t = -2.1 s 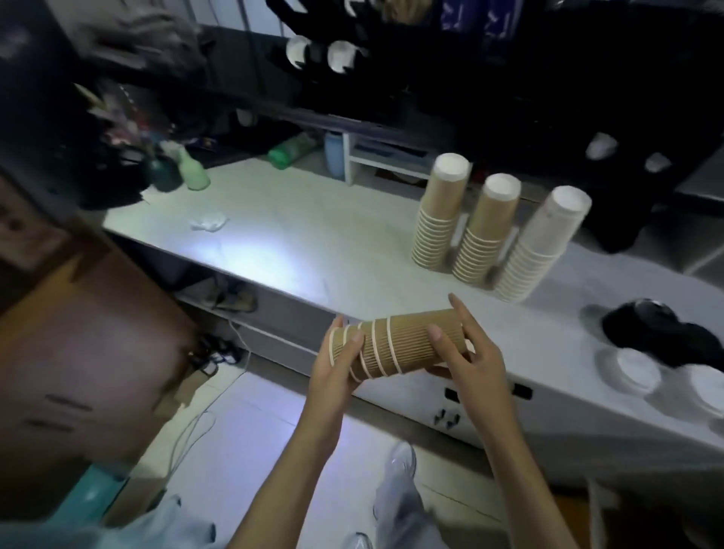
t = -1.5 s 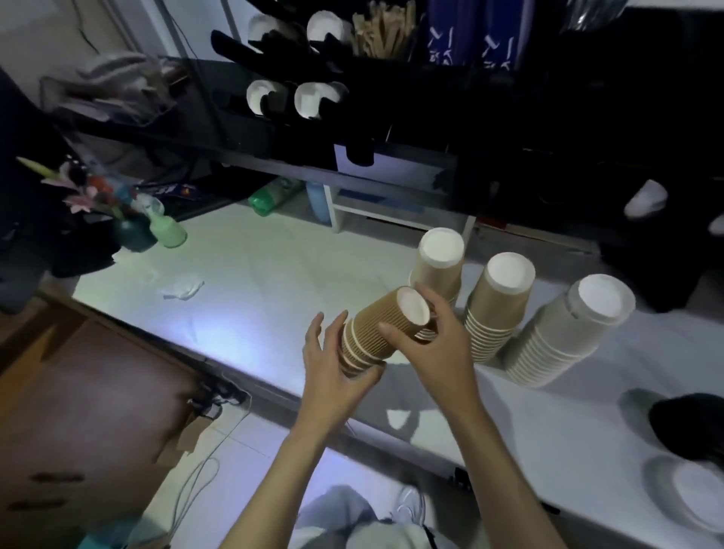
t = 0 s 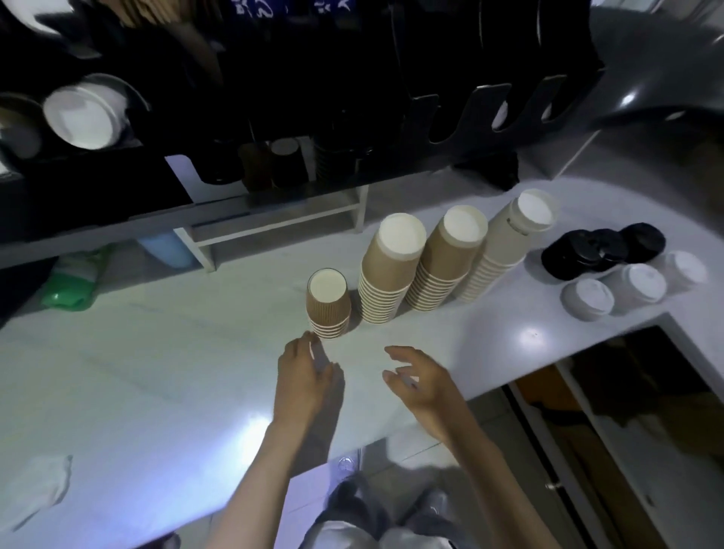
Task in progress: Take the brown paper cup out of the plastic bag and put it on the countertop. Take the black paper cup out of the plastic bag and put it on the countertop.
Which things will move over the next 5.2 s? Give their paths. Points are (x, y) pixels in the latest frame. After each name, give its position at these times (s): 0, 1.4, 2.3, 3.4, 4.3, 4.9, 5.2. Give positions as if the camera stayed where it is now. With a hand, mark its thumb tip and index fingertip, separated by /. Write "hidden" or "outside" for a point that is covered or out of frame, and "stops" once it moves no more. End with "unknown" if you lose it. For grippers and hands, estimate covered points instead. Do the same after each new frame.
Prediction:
left hand: (331, 366)/(317, 342) outside outside outside outside outside outside
right hand: (387, 373)/(385, 350) outside outside outside outside outside outside

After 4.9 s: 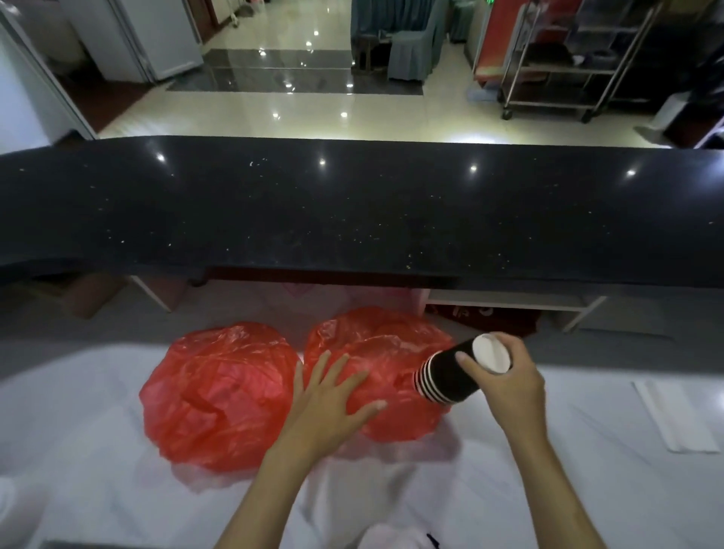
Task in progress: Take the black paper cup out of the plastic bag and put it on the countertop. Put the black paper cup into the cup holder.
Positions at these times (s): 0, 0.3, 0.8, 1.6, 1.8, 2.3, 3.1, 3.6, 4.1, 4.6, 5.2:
stack of black paper cups: (466, 366) (440, 375) (403, 348) (420, 321) (411, 342) (352, 386) (329, 393) (289, 505) outside hidden hidden
stack of black paper cups: (430, 381) (408, 392) (365, 342) (379, 316) (368, 343) (322, 397) (296, 399) outside outside hidden hidden
red plastic bag: (379, 371) (363, 374) (322, 346) (333, 327) (320, 325) (320, 325) (320, 325) (320, 325) (320, 325) hidden hidden
crumpled red plastic bag: (221, 395) (221, 395) (221, 395) (221, 395) (221, 395) (197, 376) (203, 334) (203, 334) (203, 334) hidden hidden
left hand: (382, 401)/(365, 365) (342, 420)/(308, 386) (296, 394)/(279, 372) (306, 332)/(303, 319) (287, 349)/(280, 330) (197, 413)/(137, 426) (234, 400)/(223, 377) outside/(230, 519) outside unknown
right hand: (459, 355)/(486, 338) (431, 364)/(464, 351) (400, 364)/(427, 340) (420, 343)/(447, 309) (417, 356)/(442, 322) (346, 394)/(363, 356) (326, 406)/(350, 367) (302, 484)/(300, 442) outside unknown

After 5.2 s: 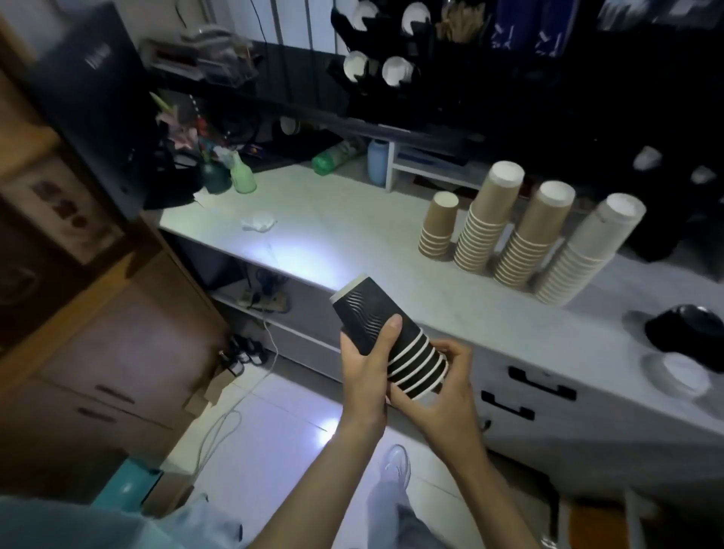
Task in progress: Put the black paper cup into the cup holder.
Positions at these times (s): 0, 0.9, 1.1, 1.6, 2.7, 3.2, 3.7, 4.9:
stack of black paper cups: (374, 320) (382, 172) (372, 147) (354, 78) outside outside outside hidden
stack of black paper cups: (420, 371) (412, 203) (396, 175) (377, 110) outside outside outside outside
left hand: (400, 322)/(377, 316) (398, 167)/(387, 178) (384, 141)/(379, 156) (361, 71)/(359, 77) outside outside outside outside
right hand: (385, 393)/(429, 351) (393, 215)/(415, 186) (373, 186)/(401, 164) (360, 130)/(385, 97) outside outside outside (428, 26)/(429, 11)

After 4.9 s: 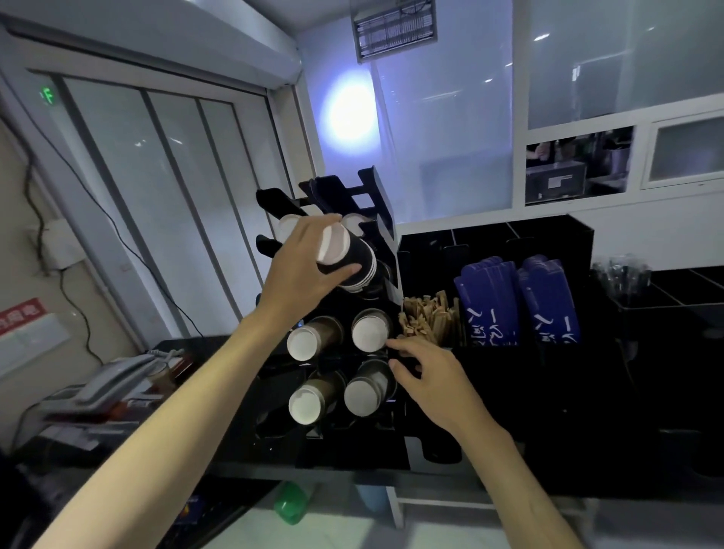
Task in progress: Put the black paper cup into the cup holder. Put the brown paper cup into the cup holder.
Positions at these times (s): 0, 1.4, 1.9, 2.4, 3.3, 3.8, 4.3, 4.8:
short stack of ribbed brown cups: hidden hidden hidden outside (371, 548) (354, 352) (332, 189) (349, 204)
short stack of ribbed brown cups: outside outside outside outside outside (442, 412) (450, 314) (454, 321)
stack of black paper cups: (345, 256) (354, 272) stops
left hand: (358, 267)/(338, 220) (345, 318)/(348, 266) (369, 522)/(374, 489) outside outside/(381, 518) (361, 331)/(334, 320) (351, 183)/(305, 171) (359, 217)/(343, 185)
right hand: (392, 359)/(385, 338) (407, 410)/(402, 370) outside/(472, 548) outside outside (428, 461)/(463, 381) (439, 342)/(476, 297) (443, 345)/(479, 300)

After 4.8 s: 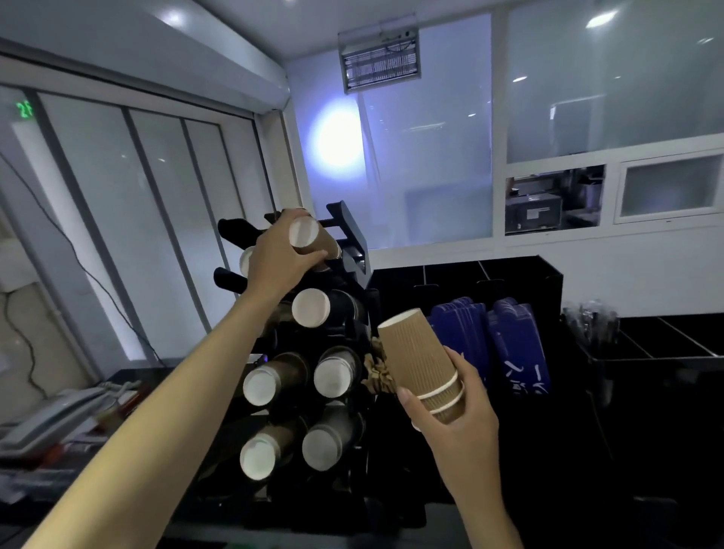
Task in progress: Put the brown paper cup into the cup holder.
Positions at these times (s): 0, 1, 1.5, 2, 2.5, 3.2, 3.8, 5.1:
short stack of ribbed brown cups: (313, 240) (315, 260) (310, 257) (310, 257) hidden hidden hidden hidden
short stack of ribbed brown cups: (422, 366) (408, 395) (329, 343) (276, 225) (311, 238) (317, 242) (313, 247) (307, 242)
left hand: (325, 252)/(309, 219) (330, 252)/(331, 239) (322, 344)/(329, 282) (280, 241)/(247, 191) (319, 252)/(306, 202) (329, 256)/(312, 221) (306, 281)/(296, 232) outside
right hand: (403, 401)/(443, 349) (390, 436)/(429, 372) (359, 388)/(388, 333) (327, 366)/(347, 312) (336, 360)/(347, 306) (340, 359)/(346, 306) (350, 400)/(353, 345) outside

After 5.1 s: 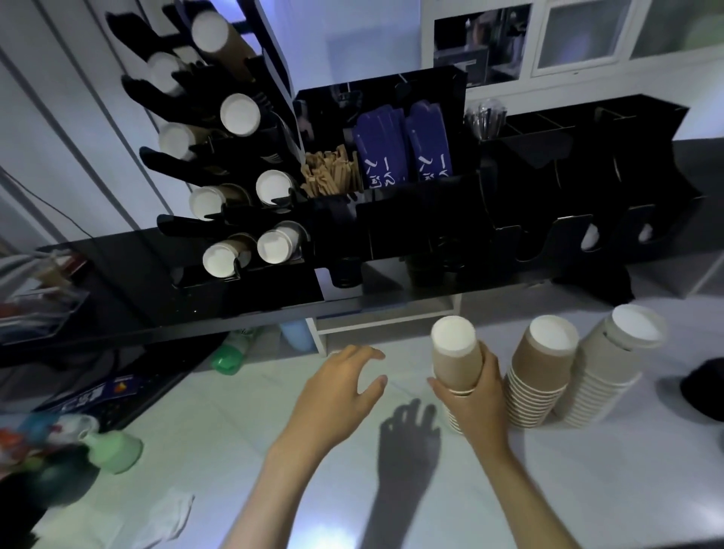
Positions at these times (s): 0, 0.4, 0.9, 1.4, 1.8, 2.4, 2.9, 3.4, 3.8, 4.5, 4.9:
tall stack of smooth tan cups: (458, 403) (402, 413) (368, 381) (361, 357) (356, 357) (327, 332) (317, 301) (288, 309) (297, 294) (256, 299) (236, 303)
short stack of smooth tan cups: (456, 352) (370, 330) (296, 321) (281, 303) (269, 305) (137, 262) (173, 236) (181, 246) (197, 245) (155, 256) (155, 256)
left hand: (385, 373)/(384, 352) (409, 360)/(378, 327) (330, 319)/(299, 311) (312, 305)/(291, 303) (297, 302)/(280, 299) (147, 250)/(94, 256) (210, 248)/(153, 218) (210, 266)/(177, 237) (218, 262)/(204, 233) (256, 273)/(257, 252) (230, 278)/(227, 259)
right hand: (429, 383)/(473, 343) (367, 387)/(389, 322) (333, 384)/(350, 314) (327, 364)/(336, 314) (323, 367)/(328, 310) (308, 352)/(324, 295) (296, 320)/(319, 267) (270, 327)/(288, 276) (276, 308)/(298, 261) (258, 278)/(272, 250) (243, 346)/(263, 288)

